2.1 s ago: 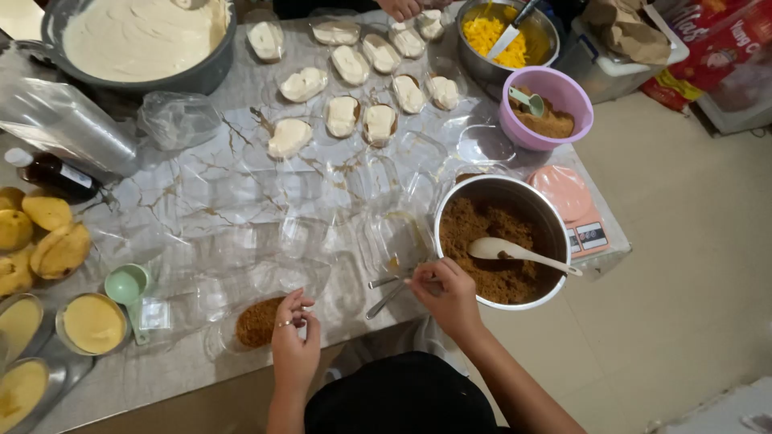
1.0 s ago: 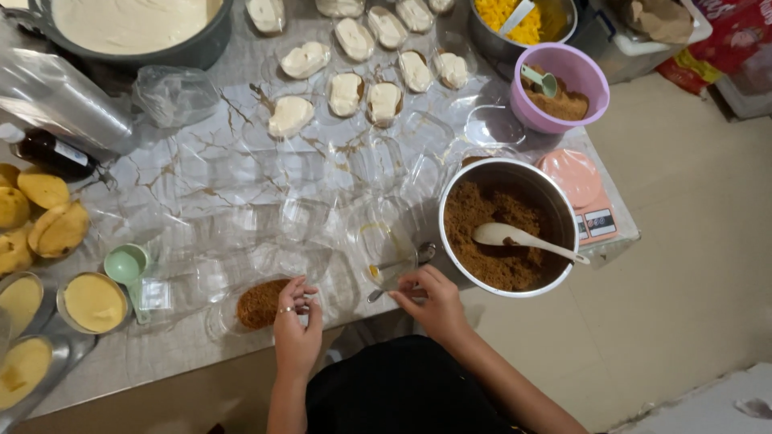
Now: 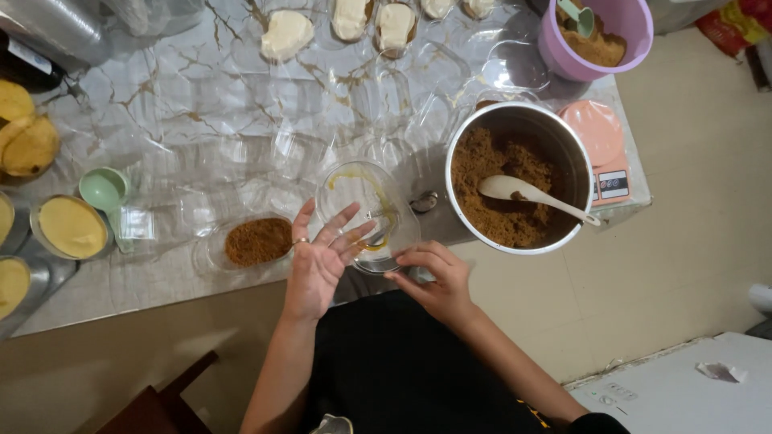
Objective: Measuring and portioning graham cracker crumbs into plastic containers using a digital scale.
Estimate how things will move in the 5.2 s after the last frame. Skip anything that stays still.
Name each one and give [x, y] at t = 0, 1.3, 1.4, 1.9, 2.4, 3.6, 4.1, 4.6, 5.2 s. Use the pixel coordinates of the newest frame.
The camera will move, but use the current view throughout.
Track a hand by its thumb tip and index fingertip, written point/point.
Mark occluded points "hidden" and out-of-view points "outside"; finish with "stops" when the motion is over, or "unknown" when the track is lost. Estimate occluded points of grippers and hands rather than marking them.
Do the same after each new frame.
clear plastic container with yellow smear: [367, 215] [366, 220] [365, 220] [364, 218] [363, 220] [351, 221] [357, 220] [360, 217] [385, 197]
left hand: [300, 246]/[313, 200] [329, 241]/[306, 199] [329, 241]/[305, 199] [328, 239]/[306, 200] [293, 246]/[290, 196] [243, 244]/[246, 197] [268, 244]/[273, 198] [280, 237]/[284, 198] [177, 269]/[161, 250]
right hand: [390, 274]/[402, 259] [388, 281]/[399, 265] [388, 281]/[400, 265] [387, 278]/[398, 262] [389, 280]/[399, 264] [379, 281]/[388, 262] [381, 277]/[391, 260] [382, 273]/[392, 256] [390, 251]/[400, 239]

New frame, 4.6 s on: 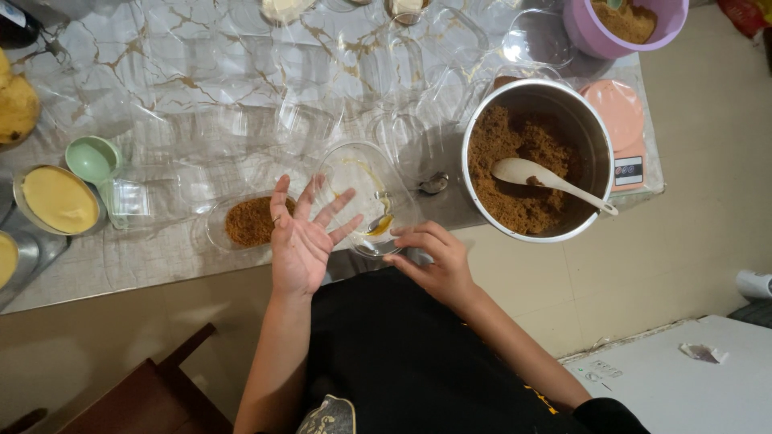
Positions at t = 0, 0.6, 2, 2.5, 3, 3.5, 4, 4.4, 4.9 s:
clear plastic container with yellow smear: [367, 199] [392, 177] [356, 173] stops
clean clear oval plastic container: [399, 142] [399, 142] [413, 142] [446, 142] [524, 142] [503, 127] [498, 119] stops
white rice paddle with patterned handle: [545, 177] [545, 177] [545, 177] [545, 177] [545, 177] [539, 177] [583, 127] [551, 142] [551, 141]
left hand: [284, 218]/[287, 175] [173, 246]/[156, 225] [239, 231]/[236, 213] [376, 179]/[380, 159] [470, 125]/[499, 124] [438, 122]/[482, 98] [433, 113]/[482, 92] [433, 115]/[485, 96] [438, 112]/[493, 98]
right hand: [388, 259]/[399, 241] [395, 235]/[406, 223] [402, 208]/[411, 185] [432, 231]/[435, 208] [524, 214]/[526, 214] [551, 200]/[547, 164] [610, 151]/[602, 130] [567, 160]/[570, 134] [575, 163]/[567, 135]

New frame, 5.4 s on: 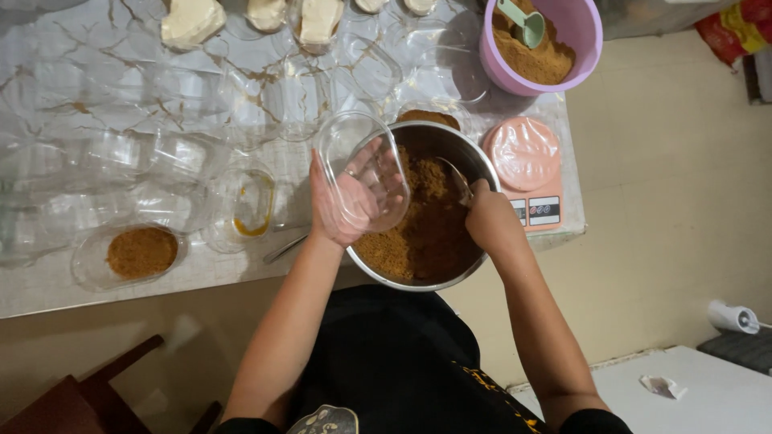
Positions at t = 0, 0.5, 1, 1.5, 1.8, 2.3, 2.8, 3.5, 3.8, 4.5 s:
clear plastic container with yellow smear: [242, 206] [242, 206] [242, 206] [242, 206] [242, 206] [225, 202] [200, 198] [223, 202] [227, 201] [222, 221]
clean clear oval plastic container: [363, 172] [362, 170] [361, 170] [327, 188] [73, 315] [39, 393] [36, 325] [50, 314] [48, 308] [56, 304]
white rice paddle with patterned handle: [462, 183] [451, 186] [450, 194] [448, 192] [440, 225] stops
left hand: [311, 151]/[379, 140] [312, 150]/[380, 139] [308, 152]/[374, 138] [271, 175]/[342, 148] outside/[60, 265] outside/[42, 358] outside/[45, 286] outside/[66, 278] outside/[64, 272] outside/[72, 268]
right hand: [480, 204]/[477, 192] [463, 199]/[461, 189] [456, 210]/[458, 197] [439, 206]/[447, 177] [288, 283]/[275, 264] [254, 220]/[249, 219] [234, 224]/[227, 217] [256, 215]/[252, 208] [259, 217]/[254, 211] [256, 228]/[248, 222]

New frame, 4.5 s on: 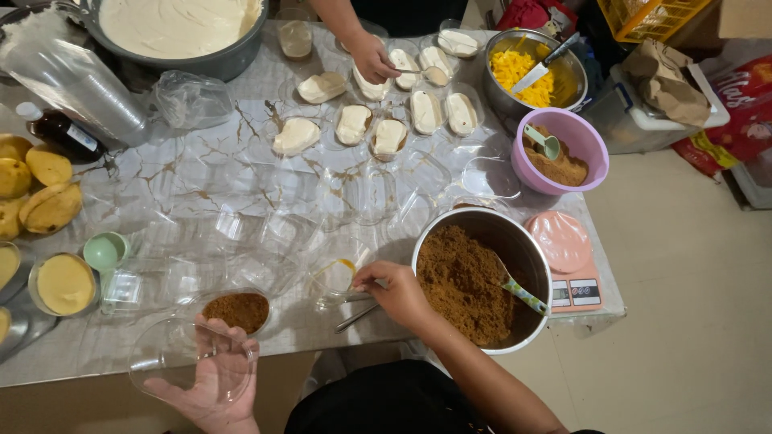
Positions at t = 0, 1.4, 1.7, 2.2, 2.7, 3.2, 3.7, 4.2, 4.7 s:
clear plastic container with yellow smear: [337, 281] [337, 264] [335, 265] [336, 268] [315, 267] [311, 285] stops
clean clear oval plastic container: [192, 360] [188, 367] [187, 369] [187, 372] [190, 370] [221, 346] [330, 301] [419, 257] [412, 257]
white rice paddle with patterned handle: [509, 283] [509, 283] [509, 283] [509, 283] [509, 283] [509, 283] [509, 283] [509, 283] [493, 281]
left hand: [146, 388]/[204, 329] [142, 393]/[198, 335] [140, 397]/[195, 337] [140, 400]/[193, 339] [142, 398]/[198, 338] [177, 369]/[235, 315] [272, 301]/[336, 258] [379, 240]/[417, 224] [372, 241]/[414, 222]
right hand: [362, 287]/[357, 282] [364, 286]/[359, 279] [359, 289]/[354, 282] [356, 297]/[351, 289] [336, 299]/[335, 284] [353, 352]/[351, 316] [351, 322]/[347, 311] [481, 360]/[469, 344] [497, 298]/[502, 279]

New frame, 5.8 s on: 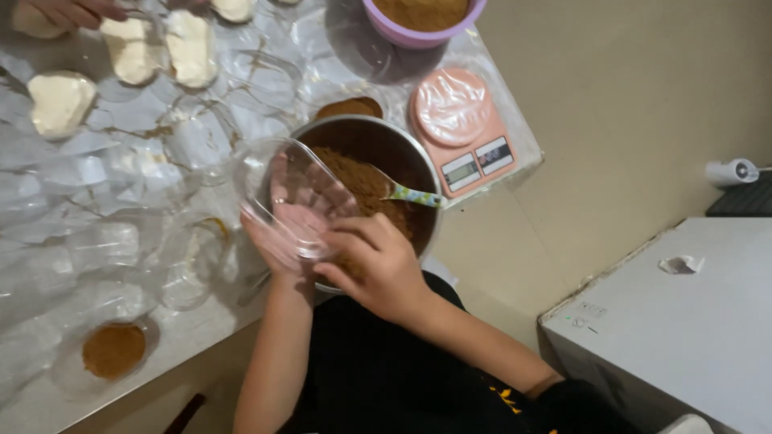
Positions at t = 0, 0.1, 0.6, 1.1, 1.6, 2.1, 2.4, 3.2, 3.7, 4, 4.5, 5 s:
clean clear oval plastic container: [293, 199] [308, 194] [467, 98] [450, 108] [446, 110] [445, 110] [447, 113] [448, 108] [446, 111] [488, 81] [495, 89] [486, 91]
left hand: [241, 200]/[286, 159] [261, 200]/[300, 153] [281, 240]/[276, 193] [308, 257]/[273, 244] [288, 265]/[253, 251] [287, 266]/[255, 251] [285, 263]/[254, 250] [283, 257]/[261, 240] [282, 258]/[262, 239] [280, 261]/[265, 241] stops
right hand: [322, 267]/[327, 234] [341, 264]/[348, 235] [519, 125]/[517, 117] [501, 121]/[499, 116] [504, 110]/[498, 111] [504, 105]/[496, 104] [509, 102]/[497, 101] [533, 146]/[542, 128] [489, 124]/[485, 113] [519, 108]/[523, 104] [527, 113]/[529, 109] [518, 114]/[520, 110]

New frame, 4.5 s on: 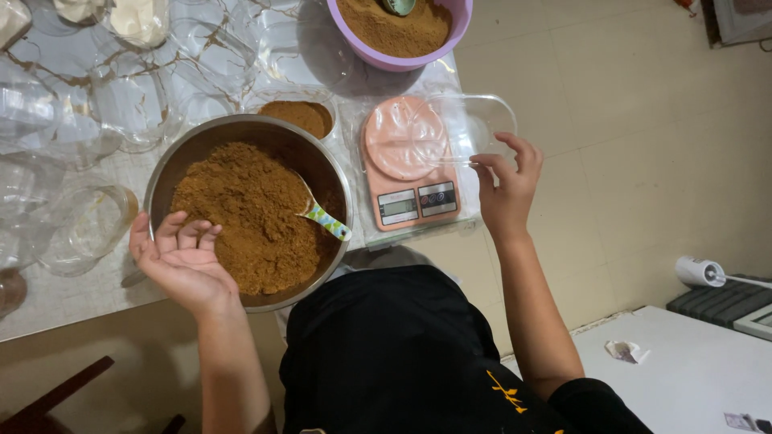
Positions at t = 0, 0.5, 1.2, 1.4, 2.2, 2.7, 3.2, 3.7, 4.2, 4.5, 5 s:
clean clear oval plastic container: [457, 130] [448, 129] [414, 139] stops
right hand: [476, 166]/[475, 161] [468, 164]/[467, 160] [430, 165]/[430, 158] [429, 163]/[429, 157] [432, 166]/[441, 140] [438, 161]/[434, 153] [430, 161]/[428, 154] [434, 161]/[430, 147] [474, 174]/[459, 166] [481, 178]/[466, 175] [295, 247]/[282, 222]

